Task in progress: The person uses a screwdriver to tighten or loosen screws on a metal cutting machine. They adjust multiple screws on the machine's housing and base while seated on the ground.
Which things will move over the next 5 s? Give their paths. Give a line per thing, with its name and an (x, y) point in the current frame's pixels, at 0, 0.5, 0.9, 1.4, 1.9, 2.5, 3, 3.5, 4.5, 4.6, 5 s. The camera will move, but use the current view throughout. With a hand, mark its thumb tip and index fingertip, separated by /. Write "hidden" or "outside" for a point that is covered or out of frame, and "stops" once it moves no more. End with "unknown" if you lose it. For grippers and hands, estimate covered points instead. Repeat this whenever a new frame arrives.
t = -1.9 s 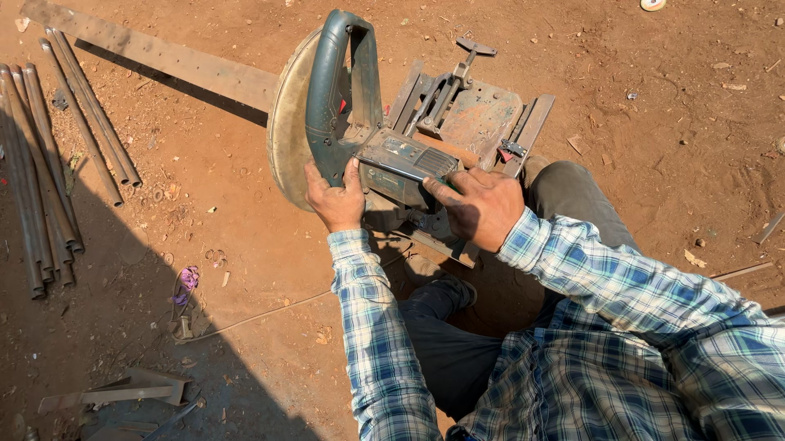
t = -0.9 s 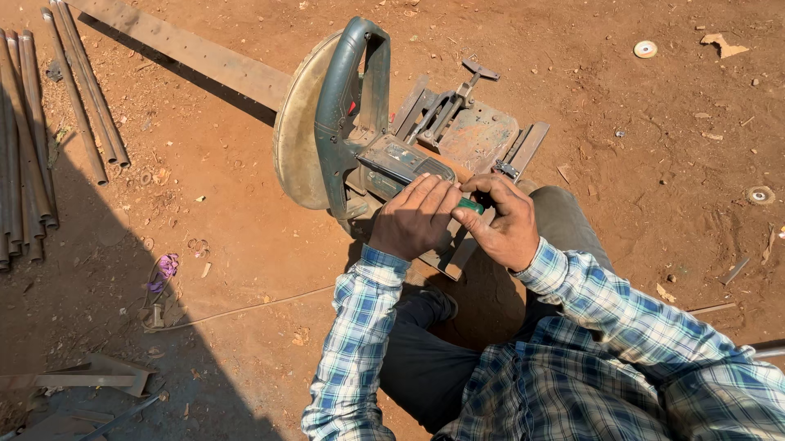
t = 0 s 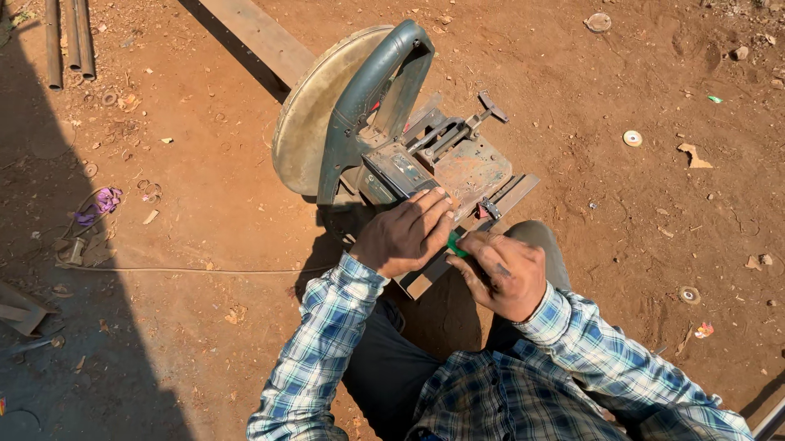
green-handled screwdriver: (429, 219) (434, 219) (436, 217) (435, 221) (439, 217) (438, 217) (438, 215) (434, 208) (431, 204) (434, 203) (441, 208)
left hand: (442, 229)/(447, 211) (452, 238)/(456, 220) (456, 240)/(463, 220) (445, 238)/(461, 218) (450, 238)/(454, 220) (448, 229)/(449, 218) (439, 229)/(451, 208) (419, 221)/(432, 196) (377, 166)/(358, 147) (378, 165)/(359, 147) (387, 168)/(368, 149)
right hand: (454, 262)/(466, 245) (467, 239)/(468, 230) (464, 238)/(489, 254) (458, 258)/(475, 243) (465, 254)/(479, 227) (477, 218)/(465, 245) (465, 221)/(454, 238) (459, 233)/(464, 235) (445, 231)/(462, 209) (448, 233)/(459, 207) (453, 221)/(460, 224)

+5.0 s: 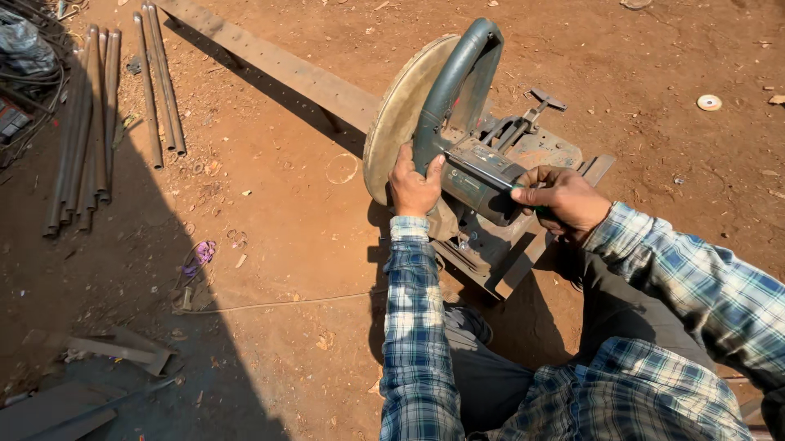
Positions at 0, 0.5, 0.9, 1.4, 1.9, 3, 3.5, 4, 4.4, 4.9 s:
green-handled screwdriver: (500, 183) (504, 180) (501, 178) (522, 167) (522, 168) (517, 170) (517, 168) (514, 171) stops
left hand: (441, 158)/(420, 144) (444, 156)/(420, 138) (436, 155)/(416, 141) (427, 159)/(412, 150) (430, 158)/(413, 148) (429, 159)/(409, 150) (430, 159)/(410, 151) (430, 160)/(410, 150) (427, 160)/(403, 144) (543, 199)/(549, 181)
right hand: (516, 192)/(523, 195) (519, 189)/(520, 181) (521, 191)/(524, 181) (537, 184)/(542, 166) (536, 188)/(539, 170) (531, 190)/(533, 172) (533, 192)/(533, 170) (520, 192)/(543, 192) (528, 163)/(531, 184) (567, 142)/(548, 134)

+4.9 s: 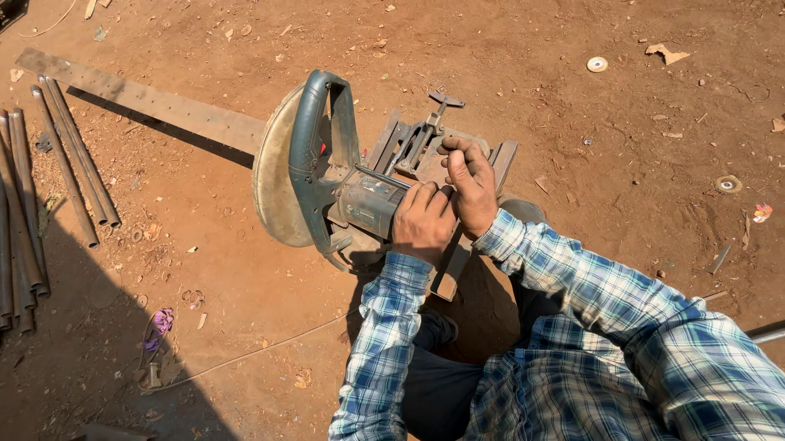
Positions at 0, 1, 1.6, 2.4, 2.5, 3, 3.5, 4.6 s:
left hand: (452, 210)/(452, 192) (437, 200)/(432, 182) (433, 196)/(432, 180) (437, 195)/(433, 175) (436, 195)/(433, 176) (436, 193)/(430, 181) (434, 195)/(431, 174) (434, 201)/(429, 171)
right hand: (456, 154)/(445, 144) (458, 186)/(456, 215) (459, 182)/(453, 188) (447, 200)/(452, 185) (446, 199)/(452, 184) (443, 205)/(447, 189) (445, 189)/(449, 182) (441, 197)/(446, 187)

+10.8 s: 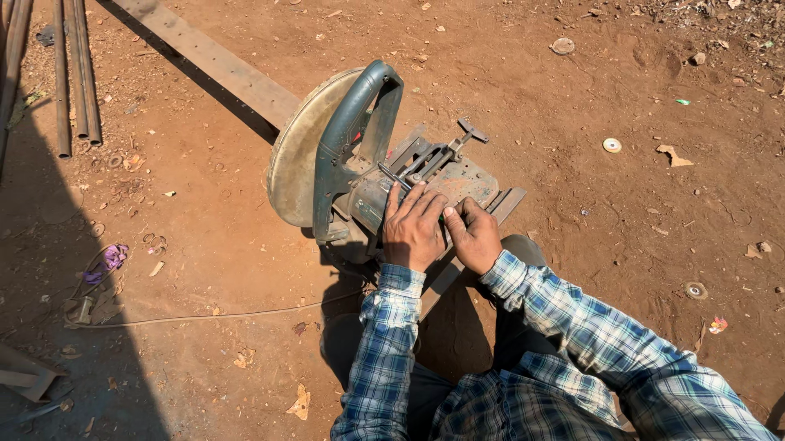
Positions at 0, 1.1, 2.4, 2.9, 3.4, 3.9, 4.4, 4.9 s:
green-handled screwdriver: (430, 206) (448, 144) (445, 148) (447, 150) (443, 146) (448, 161) (446, 156) (441, 152)
left hand: (438, 213)/(442, 194) (361, 121)/(357, 89) (359, 118)/(356, 85) (361, 119)/(357, 86) (415, 153)/(421, 113) (458, 170)/(466, 145) (460, 170)/(466, 148) (457, 164)/(461, 144)
right hand: (447, 211)/(460, 223) (467, 171)/(476, 150) (483, 182)/(469, 155) (490, 175)/(466, 161) (470, 149)/(471, 151) (477, 200)/(484, 177) (465, 188)/(483, 176) (465, 174)/(493, 191)

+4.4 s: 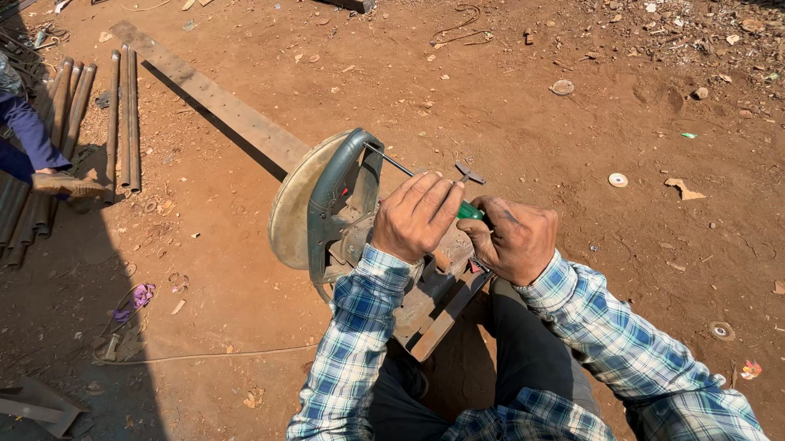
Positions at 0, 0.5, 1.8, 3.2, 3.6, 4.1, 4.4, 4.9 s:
green-handled screwdriver: (439, 191) (435, 187) (435, 156) (441, 153) (442, 157) (440, 166) (433, 162) (433, 177)
left hand: (455, 203)/(457, 183) (451, 197)/(453, 180) (362, 157)/(341, 143) (361, 167)/(341, 162) (360, 169)/(343, 161) (361, 170)/(346, 161) (365, 152)/(345, 133) (368, 146)/(361, 129)
right hand: (457, 221)/(475, 209) (460, 207)/(488, 223) (453, 173)/(459, 153) (460, 189)/(449, 148) (458, 167)/(466, 143) (453, 174)/(463, 155) (452, 183)/(442, 154) (448, 176)/(453, 159)

